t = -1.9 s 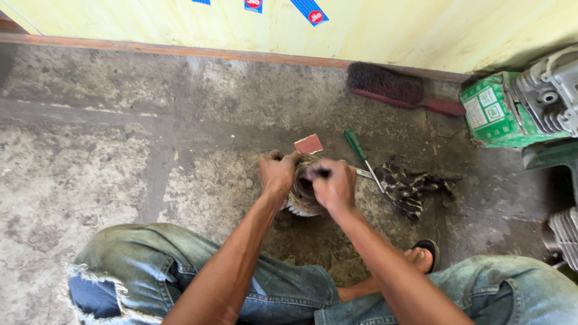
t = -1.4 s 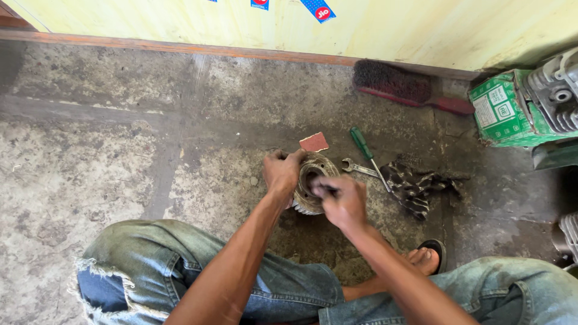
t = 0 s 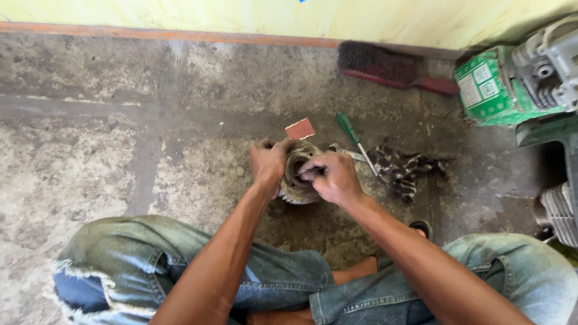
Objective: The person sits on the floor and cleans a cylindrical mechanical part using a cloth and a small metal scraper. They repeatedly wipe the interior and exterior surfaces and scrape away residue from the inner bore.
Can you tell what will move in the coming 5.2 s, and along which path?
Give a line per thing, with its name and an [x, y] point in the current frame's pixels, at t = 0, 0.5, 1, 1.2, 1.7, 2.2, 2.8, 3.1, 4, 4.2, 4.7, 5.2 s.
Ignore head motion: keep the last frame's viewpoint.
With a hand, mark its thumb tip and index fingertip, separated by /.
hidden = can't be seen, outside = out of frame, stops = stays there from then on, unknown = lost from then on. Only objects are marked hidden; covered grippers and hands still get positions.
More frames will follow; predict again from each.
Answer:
small flat metal scraper: [313, 171] [312, 159] [312, 170] [310, 162] [310, 162] [311, 165] [315, 153] [320, 149] [319, 154] [317, 159] [319, 155] [314, 160]
right hand: [310, 172]/[303, 168] [308, 163]/[299, 159] [309, 169]/[301, 165] [304, 161]/[303, 155] [300, 162]/[301, 157] [301, 166]/[302, 159] [303, 155]/[304, 151] [304, 154]/[304, 151] [305, 159]/[303, 155] [302, 165]/[301, 160] [304, 165]/[308, 158] [300, 167]/[299, 163]

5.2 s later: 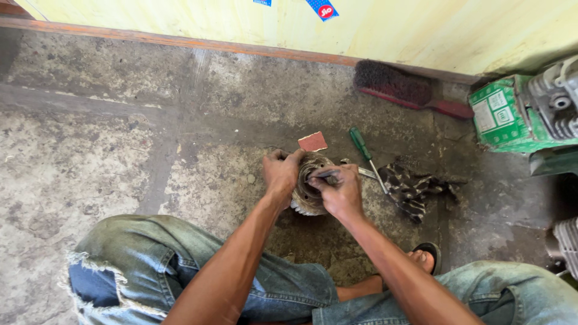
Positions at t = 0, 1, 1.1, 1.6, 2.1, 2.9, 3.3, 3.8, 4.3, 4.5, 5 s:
small flat metal scraper: [325, 175] [326, 168] [328, 178] [325, 169] [329, 168] [327, 182] [325, 179] [326, 191] [320, 185] stops
left hand: [302, 152]/[297, 161] [303, 157]/[299, 164] [305, 153]/[298, 164] [302, 153]/[296, 159] [304, 154]/[296, 162] [305, 156]/[299, 166] [305, 154]/[298, 163] [308, 158]/[300, 159] stops
right hand: [311, 181]/[310, 176] [315, 177]/[315, 174] [315, 185]/[316, 181] [314, 178]/[315, 174] [314, 175]/[316, 172] [316, 188]/[317, 181] [313, 187]/[313, 180] [316, 191]/[313, 189] [312, 188]/[311, 184] [313, 192]/[311, 188] [311, 194]/[309, 189]

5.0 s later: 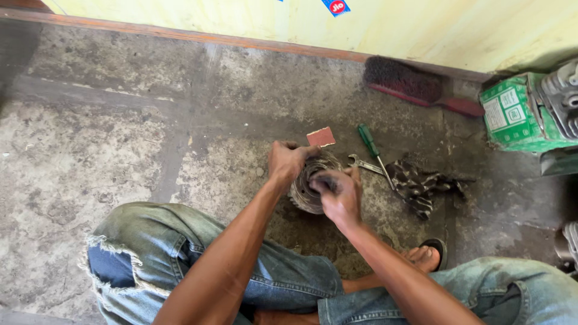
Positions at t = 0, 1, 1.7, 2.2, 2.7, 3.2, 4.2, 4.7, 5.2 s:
small flat metal scraper: [324, 181] [325, 185] [323, 181] [327, 190] [321, 187] [329, 177] [324, 173] [331, 180] [332, 171]
left hand: [316, 150]/[306, 155] [314, 151]/[303, 157] [315, 152]/[307, 157] [315, 149]/[299, 149] [304, 130]/[299, 144] [313, 153]/[307, 147] [309, 148]/[299, 165] [314, 150]/[301, 165] [313, 152]/[300, 168]
right hand: [316, 186]/[314, 182] [315, 188]/[315, 181] [318, 181]/[314, 177] [315, 189]/[314, 185] [311, 196]/[309, 189] [320, 189]/[320, 180] [321, 179]/[316, 172] [322, 183]/[320, 178] [327, 181]/[325, 175]

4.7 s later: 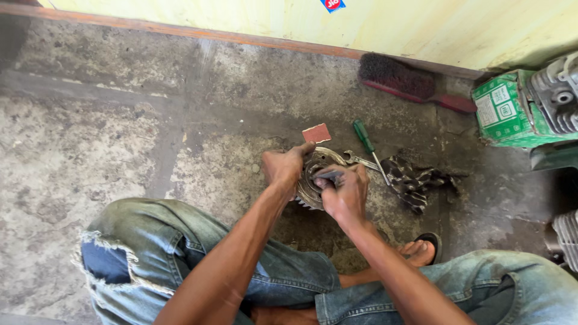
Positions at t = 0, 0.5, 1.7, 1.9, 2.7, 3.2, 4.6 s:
small flat metal scraper: [329, 176] [329, 167] [330, 170] [325, 173] [327, 162] [359, 156] [355, 153]
right hand: [320, 179]/[317, 174] [325, 177]/[322, 171] [319, 173]/[323, 168] [318, 172]/[321, 169] [316, 171]/[320, 166] [345, 158]/[347, 152] [345, 159]/[342, 156]

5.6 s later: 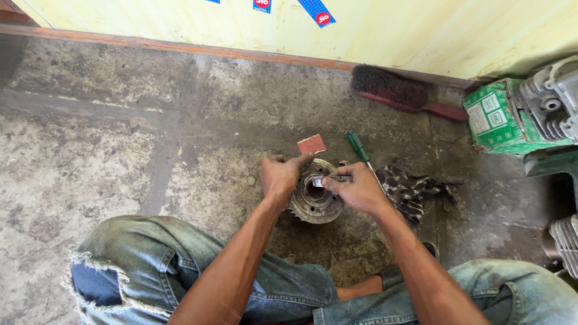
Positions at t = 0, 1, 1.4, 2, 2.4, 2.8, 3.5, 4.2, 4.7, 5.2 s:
small flat metal scraper: [329, 181] [331, 176] [331, 178] [333, 183] [342, 183] [330, 185] [326, 193] [326, 197] [333, 195] [349, 184]
left hand: [310, 155]/[285, 163] [315, 155]/[301, 166] [317, 158]/[305, 166] [311, 155]/[284, 153] [309, 154]/[295, 161] stops
right hand: [324, 182]/[329, 183] [321, 176]/[326, 178] [320, 178]/[323, 176] [325, 186]/[329, 182] [332, 191]/[334, 183] [320, 193]/[322, 193] [322, 199]/[321, 196] [322, 199]/[322, 194] [326, 195]/[326, 193] [341, 186]/[341, 184]

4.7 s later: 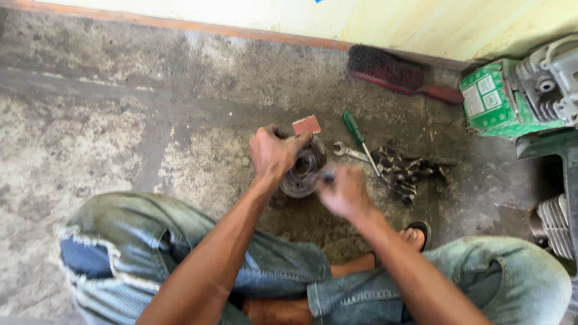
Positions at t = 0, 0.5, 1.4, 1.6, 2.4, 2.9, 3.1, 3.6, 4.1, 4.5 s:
finned metal engine cylinder: [303, 167] [303, 169] [303, 171] [292, 178] [305, 177] [308, 160] [321, 131] [304, 119] [313, 160] [313, 146]
small flat metal scraper: [325, 176] [342, 165] [364, 170] [370, 171] stops
dark patterned cloth: [404, 172] [404, 172] [345, 140] [306, 169] [320, 155] [332, 156] [350, 130] [367, 164] [407, 189] [418, 210]
left hand: [306, 136]/[288, 137] [308, 138]/[287, 141] [292, 113]/[289, 134] [288, 115]/[291, 147] [315, 132]/[297, 139] [330, 132]/[308, 119] [347, 119]/[315, 98] [334, 130]/[313, 86] [328, 177]/[333, 142] [332, 152]/[323, 123]
right hand: [318, 176]/[319, 175] [333, 168]/[333, 166] [340, 138]/[345, 129] [296, 199]/[298, 192] [326, 192]/[311, 168] [313, 182]/[313, 165] [346, 160]/[340, 149] [378, 158]/[365, 144] [389, 166]/[395, 154] [393, 187]/[410, 179]

